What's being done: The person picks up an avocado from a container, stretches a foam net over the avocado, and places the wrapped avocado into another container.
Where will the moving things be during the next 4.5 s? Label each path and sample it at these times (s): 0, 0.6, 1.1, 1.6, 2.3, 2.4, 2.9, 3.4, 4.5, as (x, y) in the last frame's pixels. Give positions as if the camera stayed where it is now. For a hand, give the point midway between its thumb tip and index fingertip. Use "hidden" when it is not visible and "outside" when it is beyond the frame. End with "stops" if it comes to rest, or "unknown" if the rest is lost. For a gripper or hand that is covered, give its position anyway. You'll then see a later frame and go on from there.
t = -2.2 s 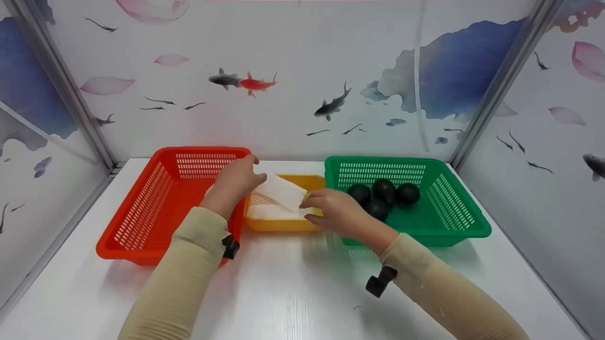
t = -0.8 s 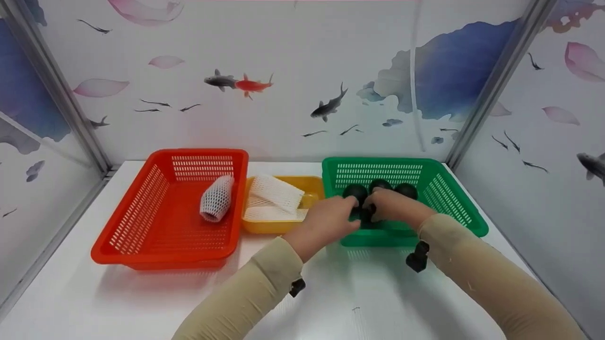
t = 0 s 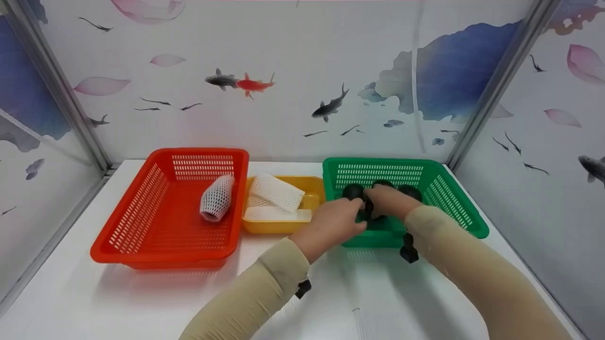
dark avocado: (372, 216) (384, 215) (380, 205) (362, 201) (332, 203) (331, 204) (320, 210) (315, 216) (298, 241)
left hand: (368, 218) (368, 216) (363, 212) (364, 207) (337, 205) (333, 206) (319, 208) (315, 215) (301, 238)
right hand: (371, 212) (383, 213) (379, 198) (362, 198) (337, 205) (336, 207) (330, 214) (326, 220) (307, 245)

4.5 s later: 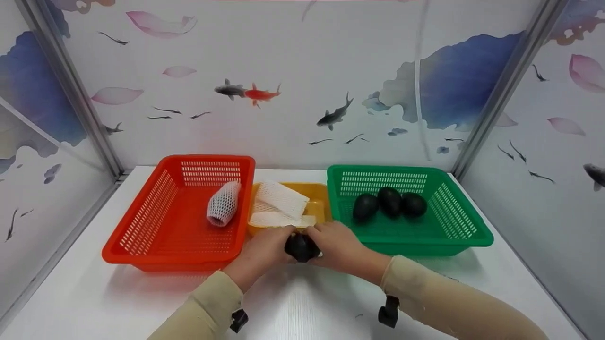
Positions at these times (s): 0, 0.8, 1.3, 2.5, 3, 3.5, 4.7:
white foam net sleeve: (282, 199) (282, 199) (282, 199) (289, 198) (294, 203) (294, 208) (296, 193)
left hand: (305, 243) (301, 252) (301, 245) (297, 208) (294, 202) (289, 201) (294, 191)
right hand: (311, 251) (312, 258) (311, 256) (314, 227) (311, 227) (310, 225) (313, 196)

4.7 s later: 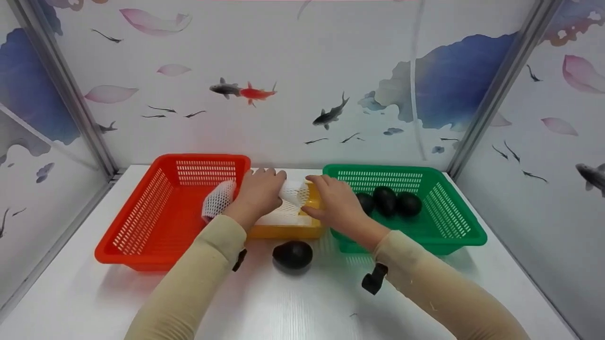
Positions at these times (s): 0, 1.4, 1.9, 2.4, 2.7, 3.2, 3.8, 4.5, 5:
dark avocado: (293, 255) (293, 255) (293, 255) (291, 256) (291, 255) (293, 254) (310, 244) (323, 230) (319, 229)
white foam net sleeve: (291, 193) (282, 212) (277, 217) (278, 222) (278, 224) (278, 224) (276, 223) (280, 226) (293, 228)
left hand: (289, 191) (280, 211) (272, 220) (276, 224) (276, 225) (275, 226) (272, 227) (276, 231) (288, 232)
right hand: (308, 195) (304, 215) (306, 247) (299, 256) (300, 255) (303, 256) (318, 246) (331, 233) (324, 233)

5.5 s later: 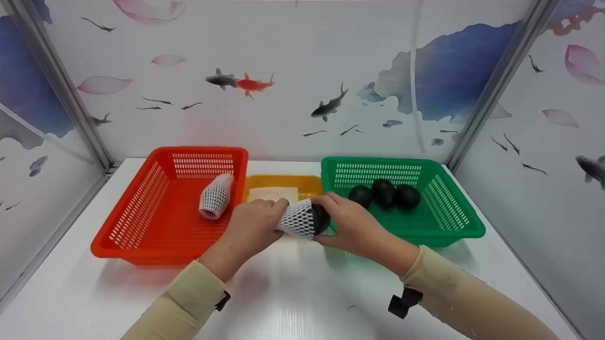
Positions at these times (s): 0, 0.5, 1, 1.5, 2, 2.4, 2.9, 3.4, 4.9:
dark avocado: (309, 218) (304, 217) (301, 217) (299, 217) (295, 216) (295, 216) (294, 215) (296, 217) (301, 215)

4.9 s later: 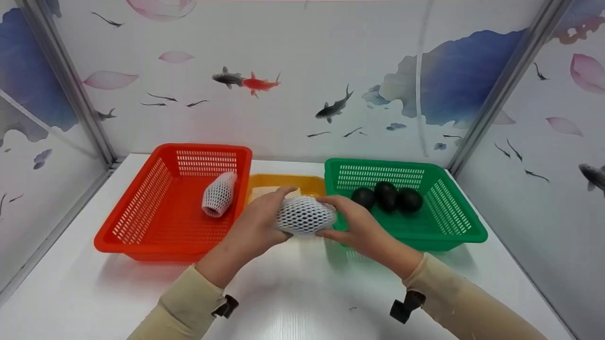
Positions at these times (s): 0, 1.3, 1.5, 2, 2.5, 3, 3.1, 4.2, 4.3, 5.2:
dark avocado: (305, 215) (313, 204) (311, 204) (308, 204) (296, 204) (290, 202) (283, 200) (227, 175) (226, 171) (200, 166)
white foam net sleeve: (305, 215) (313, 202) (311, 202) (308, 203) (297, 202) (291, 201) (284, 198) (230, 173) (228, 168) (201, 164)
left hand: (302, 213) (310, 199) (310, 200) (309, 205) (301, 208) (290, 205) (284, 202) (230, 175) (227, 172) (206, 168)
right hand: (321, 218) (318, 211) (318, 211) (317, 211) (317, 206) (311, 202) (304, 201) (229, 255) stops

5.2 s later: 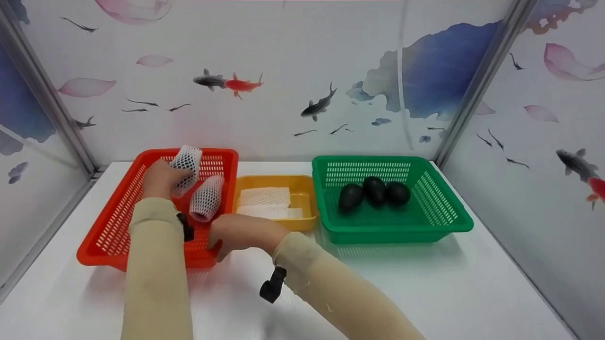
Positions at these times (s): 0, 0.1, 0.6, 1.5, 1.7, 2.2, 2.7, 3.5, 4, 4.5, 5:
dark avocado: (183, 171) (181, 171) (182, 191) stops
white foam net sleeve: (184, 169) (182, 169) (182, 189) stops
left hand: (191, 172) (190, 175) (190, 193) unknown
right hand: (219, 259) (219, 260) (221, 260) (220, 260) (217, 258) (253, 215) (301, 191) (342, 187) (347, 190) (347, 196) (350, 200)

